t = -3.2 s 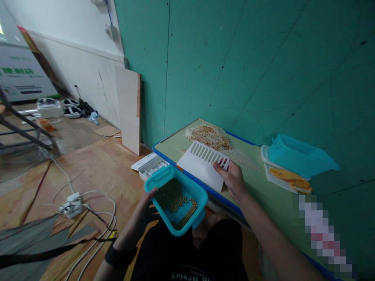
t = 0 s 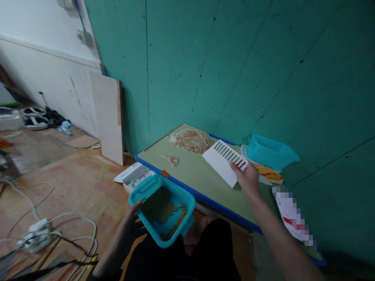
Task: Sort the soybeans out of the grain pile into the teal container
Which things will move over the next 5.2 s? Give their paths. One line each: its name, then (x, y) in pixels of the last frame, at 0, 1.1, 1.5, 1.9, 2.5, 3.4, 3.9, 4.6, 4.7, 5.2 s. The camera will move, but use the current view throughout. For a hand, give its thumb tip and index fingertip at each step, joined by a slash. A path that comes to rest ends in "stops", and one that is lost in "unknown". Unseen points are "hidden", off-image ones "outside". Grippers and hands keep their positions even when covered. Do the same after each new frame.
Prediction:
white slotted scraper: (224, 162) (176, 150) (175, 151) (173, 152) (170, 156) (176, 164) (187, 146) (183, 162) (189, 163) (201, 170)
right hand: (229, 161)/(233, 164) (181, 147)/(186, 148) (179, 149)/(184, 149) (178, 151)/(182, 150) (176, 154)/(181, 154) (184, 161)/(187, 162) (193, 142)/(196, 145) (191, 163)/(194, 168) (196, 164)/(200, 169) (209, 175)/(212, 180)

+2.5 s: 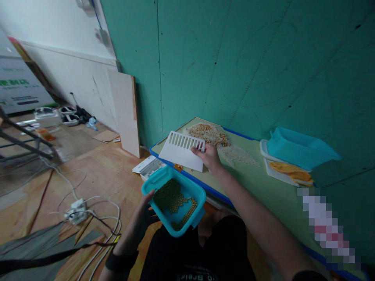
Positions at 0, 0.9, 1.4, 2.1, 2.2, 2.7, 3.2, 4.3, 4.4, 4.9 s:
white slotted scraper: (183, 151) (189, 159) (200, 141) (197, 157) (202, 158) (216, 166) (217, 167) (226, 165) (220, 165) (216, 163)
right hand: (189, 148)/(194, 149) (197, 156)/(201, 157) (207, 136)/(210, 139) (204, 158)/(208, 163) (210, 159)/(214, 164) (224, 172)/(227, 177) (226, 172)/(230, 178) (234, 169)/(237, 173) (228, 169)/(231, 174) (222, 164)/(226, 171)

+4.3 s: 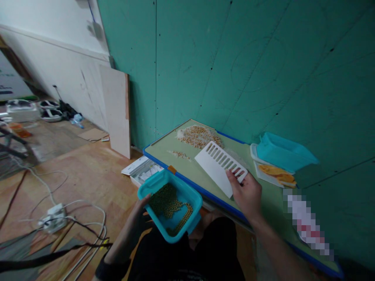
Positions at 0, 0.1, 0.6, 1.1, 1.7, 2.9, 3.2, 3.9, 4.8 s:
teal container with beans: (170, 205) (170, 205) (169, 204) (165, 201) stops
white slotted scraper: (220, 167) (214, 167) (210, 165) (203, 159) (200, 158) (200, 156) (197, 158) (193, 160) (189, 163)
right hand: (227, 171)/(230, 175) (222, 171)/(224, 176) (216, 166)/(220, 173) (209, 161)/(214, 168) (207, 160)/(210, 166) (207, 159)/(210, 164) (205, 161)/(208, 165) (202, 162)/(205, 166) (198, 166)/(200, 169)

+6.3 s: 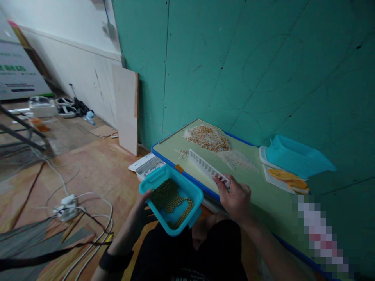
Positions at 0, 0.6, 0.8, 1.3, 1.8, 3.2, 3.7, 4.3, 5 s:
white slotted scraper: (207, 169) (205, 159) (203, 157) (203, 150) (213, 149) (188, 147) (188, 149) (201, 154) (206, 158)
right hand: (216, 177)/(216, 178) (212, 166)/(212, 172) (210, 162)/(210, 168) (210, 155)/(208, 160) (220, 150)/(223, 155) (195, 145)/(198, 146) (195, 146)/(198, 148) (209, 153)/(212, 152) (214, 156)/(217, 157)

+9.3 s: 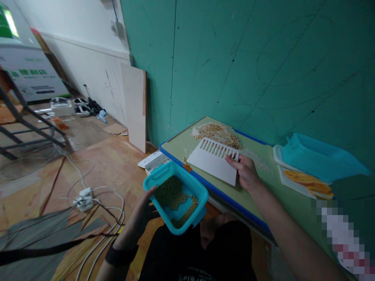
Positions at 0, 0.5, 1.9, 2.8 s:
white slotted scraper: (214, 160) (213, 161) (206, 157) (204, 159)
right hand: (224, 156)/(226, 157) (222, 157)/(223, 158) (215, 154)/(217, 154) (212, 156)/(214, 157)

